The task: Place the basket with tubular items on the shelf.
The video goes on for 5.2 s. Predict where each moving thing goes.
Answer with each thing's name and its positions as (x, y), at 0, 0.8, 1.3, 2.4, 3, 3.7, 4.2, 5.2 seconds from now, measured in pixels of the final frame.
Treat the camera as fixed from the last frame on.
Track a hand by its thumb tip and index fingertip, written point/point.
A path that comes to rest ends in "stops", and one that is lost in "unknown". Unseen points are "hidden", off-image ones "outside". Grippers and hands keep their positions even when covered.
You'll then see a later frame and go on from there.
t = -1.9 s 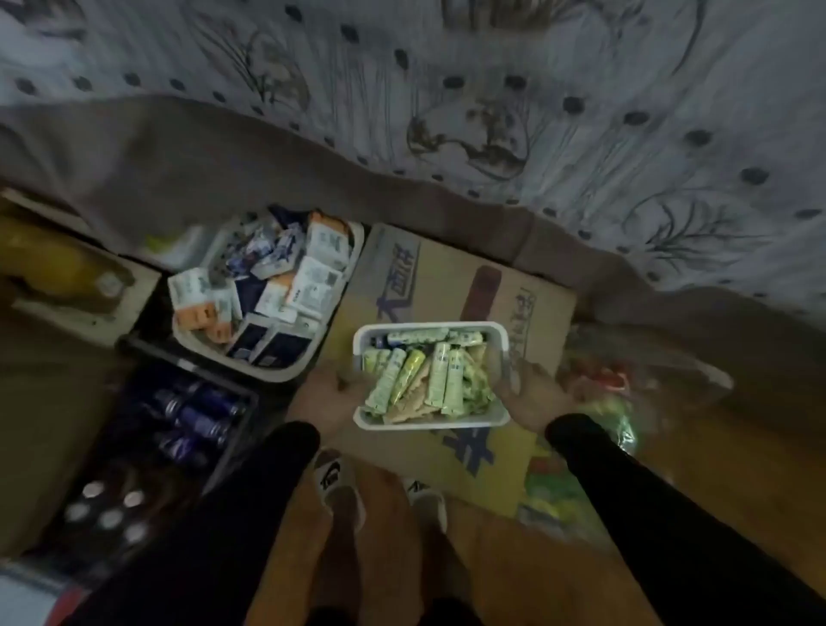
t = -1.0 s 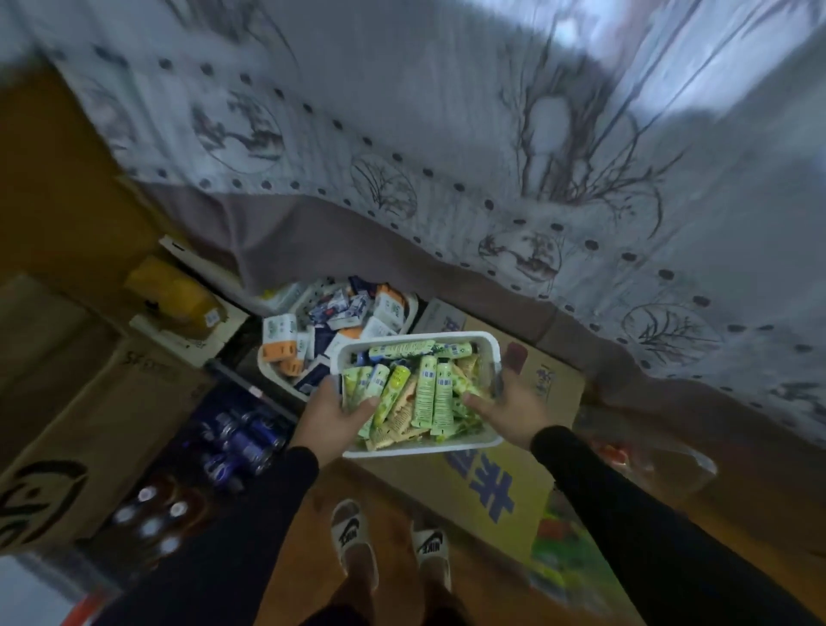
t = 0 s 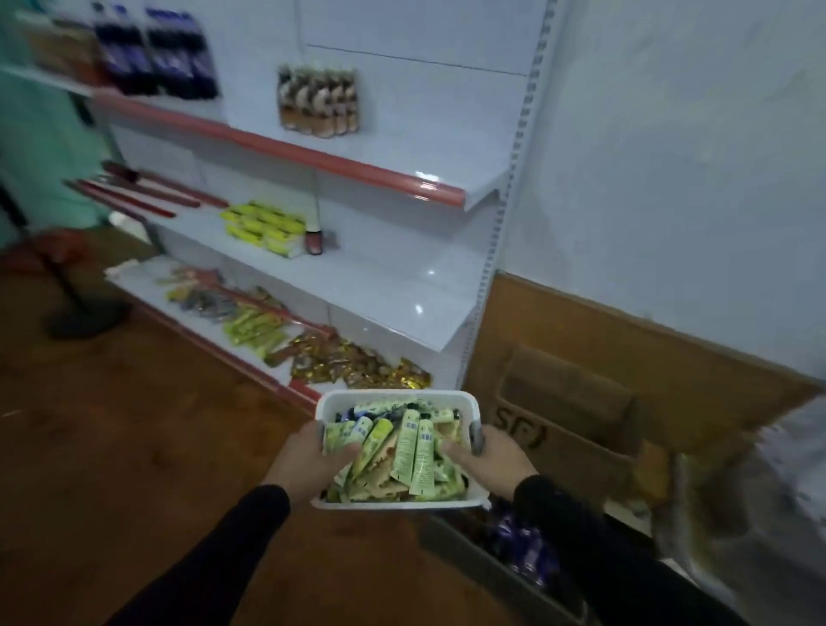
white perforated plastic basket: (400, 449) (9, 365) outside outside outside outside outside outside
green floral tube: (423, 457) (62, 372) outside outside outside outside outside outside
green floral tube: (405, 447) (37, 371) outside outside outside outside outside outside
yellow floral tube: (370, 448) outside outside outside outside outside outside outside
blue floral tube: (352, 445) outside outside outside outside outside outside outside
left hand: (361, 441)/(338, 450) outside outside outside outside outside outside outside
right hand: (441, 440)/(465, 461) (72, 351)/(119, 352) outside outside outside outside outside outside

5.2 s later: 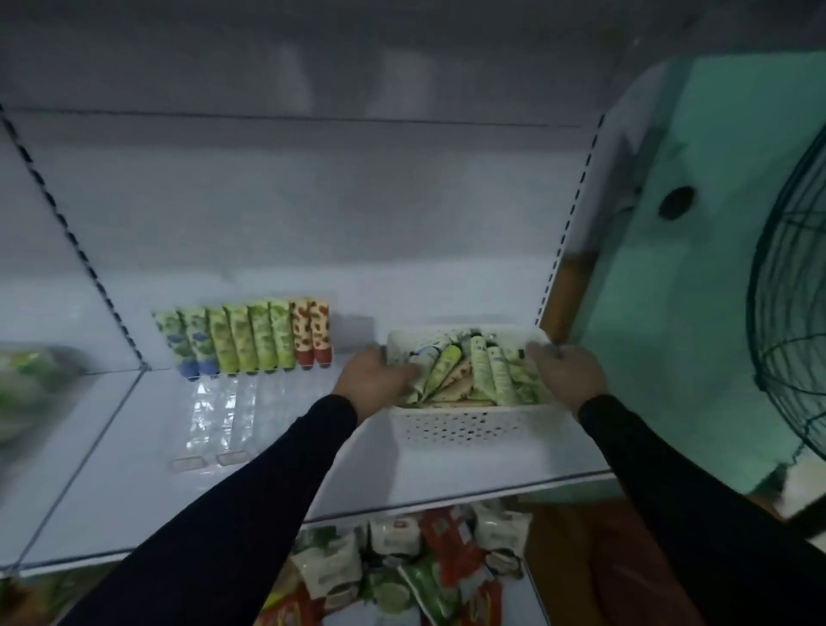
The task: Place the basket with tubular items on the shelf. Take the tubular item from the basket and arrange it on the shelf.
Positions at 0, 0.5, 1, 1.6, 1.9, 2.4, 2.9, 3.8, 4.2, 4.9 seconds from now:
green floral tube: (499, 374) (500, 372) (499, 363) (497, 362) (496, 364) (490, 344) (503, 336) (301, 421) (278, 403) (262, 419)
green floral tube: (481, 365) (481, 365) (483, 356) (479, 354) (479, 353) (472, 342) (482, 331) (248, 422) (234, 429) (219, 419)
yellow floral tube: (443, 368) (446, 365) (448, 355) (444, 355) (443, 359) (454, 346) (460, 329) (227, 431) (216, 437) (206, 432)
blue floral tube: (422, 361) (421, 364) (426, 352) (420, 354) (426, 346) (436, 332) (447, 317) (210, 410) (198, 422) (188, 416)
left hand: (420, 368)/(410, 372) (441, 372)/(390, 344) (443, 360)/(396, 335) (439, 365)/(388, 342) (439, 332)/(416, 303) (463, 357)/(438, 344) (469, 344)/(450, 322) (267, 434)/(258, 398) (247, 441)/(248, 411) (239, 428)/(224, 403)
right hand: (528, 343)/(537, 367) (537, 349)/(542, 351) (537, 339)/(546, 343) (528, 338)/(534, 340) (490, 329)/(508, 316) (471, 357)/(487, 326) (478, 339)/(485, 330) (307, 391)/(297, 373) (302, 398)/(296, 383) (259, 446)/(272, 412)

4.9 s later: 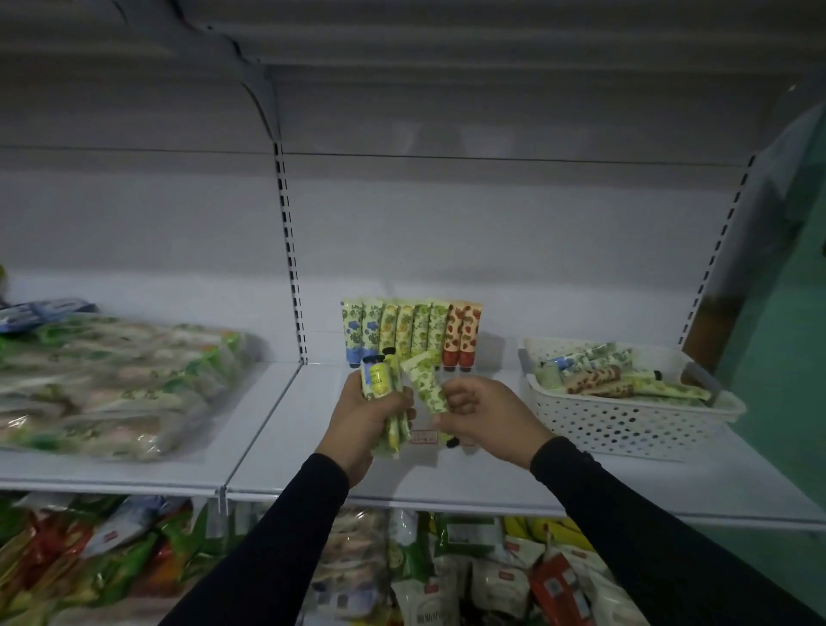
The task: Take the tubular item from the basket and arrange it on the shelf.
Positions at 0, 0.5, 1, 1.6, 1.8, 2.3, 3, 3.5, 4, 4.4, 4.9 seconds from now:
green floral tube: (431, 394) (440, 339) (432, 343) (429, 342) (427, 342) (430, 341) (423, 341) stops
green floral tube: (396, 387) (342, 338) (351, 339) stops
yellow floral tube: (385, 398) (347, 369) stops
blue floral tube: (368, 383) (329, 361) (337, 362) stops
left hand: (409, 400)/(394, 379) (371, 365)/(342, 343) (378, 373)/(350, 346) stops
right hand: (427, 417)/(434, 392) (436, 349)/(445, 340) (431, 355)/(441, 353) (432, 354)/(437, 354) (430, 356)/(434, 354) (434, 341)/(453, 350) (437, 317)/(449, 330) (433, 317)/(450, 343) stops

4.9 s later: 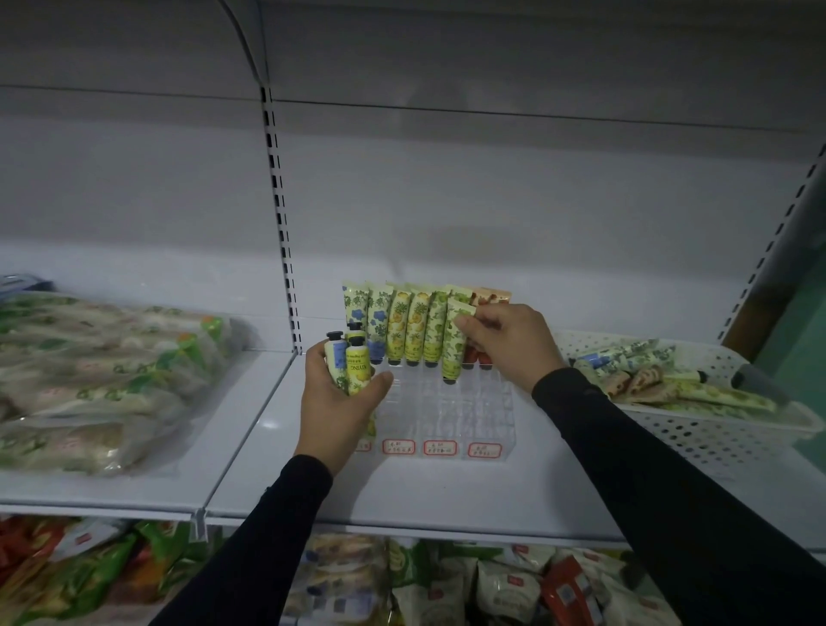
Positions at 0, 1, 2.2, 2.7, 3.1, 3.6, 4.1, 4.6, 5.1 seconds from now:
green floral tube: (355, 333) (354, 334) (416, 379) (446, 378) (441, 328) (433, 342) stops
left hand: (387, 375)/(352, 343) (385, 374)/(353, 345) (395, 374)/(374, 353) (390, 375)/(368, 348) (378, 388)/(356, 362) stops
right hand: (458, 313)/(479, 341) (457, 315)/(476, 338) (434, 389)/(430, 373) (441, 352)/(450, 333) (457, 295)/(456, 299) (442, 306)/(454, 329) (445, 301)/(445, 315) (444, 304)/(449, 319) (445, 305)/(450, 320)

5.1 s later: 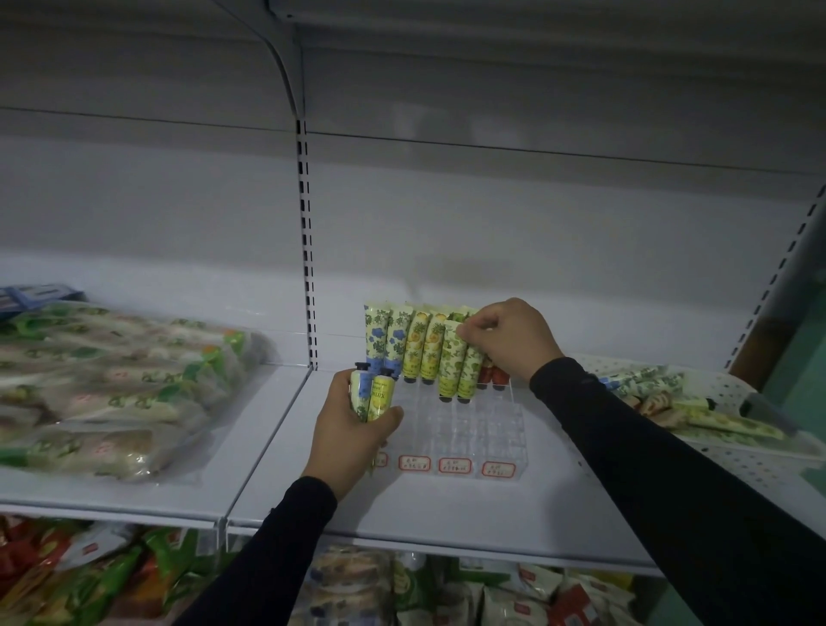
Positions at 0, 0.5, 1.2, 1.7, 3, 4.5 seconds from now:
yellow floral tube: (381, 400) (377, 393) (454, 417) (455, 405) (462, 367) (421, 343)
blue floral tube: (361, 392) (356, 386) (429, 406) (401, 405) (388, 394) (344, 392)
left hand: (398, 407)/(378, 380) (405, 400)/(378, 374) (481, 433)/(464, 397) (442, 425)/(426, 414) (430, 393)/(416, 392) (362, 396)/(361, 397)
right hand: (462, 326)/(467, 341) (481, 302)/(484, 326) (464, 380)/(457, 404) (491, 367)/(473, 370) (463, 364)/(464, 344) (435, 298)/(436, 319)

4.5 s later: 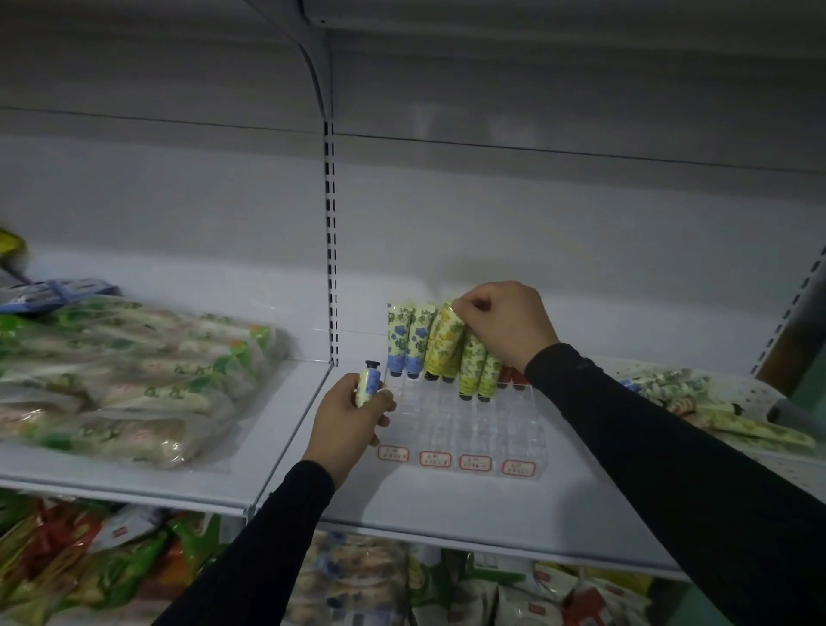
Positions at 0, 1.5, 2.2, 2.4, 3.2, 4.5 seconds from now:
yellow floral tube: (444, 341) (436, 355) stops
blue floral tube: (368, 387) (365, 400) (365, 400) (365, 400) (364, 382) (429, 392)
left hand: (385, 392)/(384, 393) (381, 406)/(375, 414) (382, 406)/(375, 414) (382, 406)/(374, 414) (382, 392)/(378, 392) (412, 374)/(405, 389)
right hand: (459, 297)/(459, 318) (437, 315)/(458, 342) (436, 316)/(461, 344) (435, 314)/(464, 342) (461, 324)/(463, 352) (455, 409)/(449, 423)

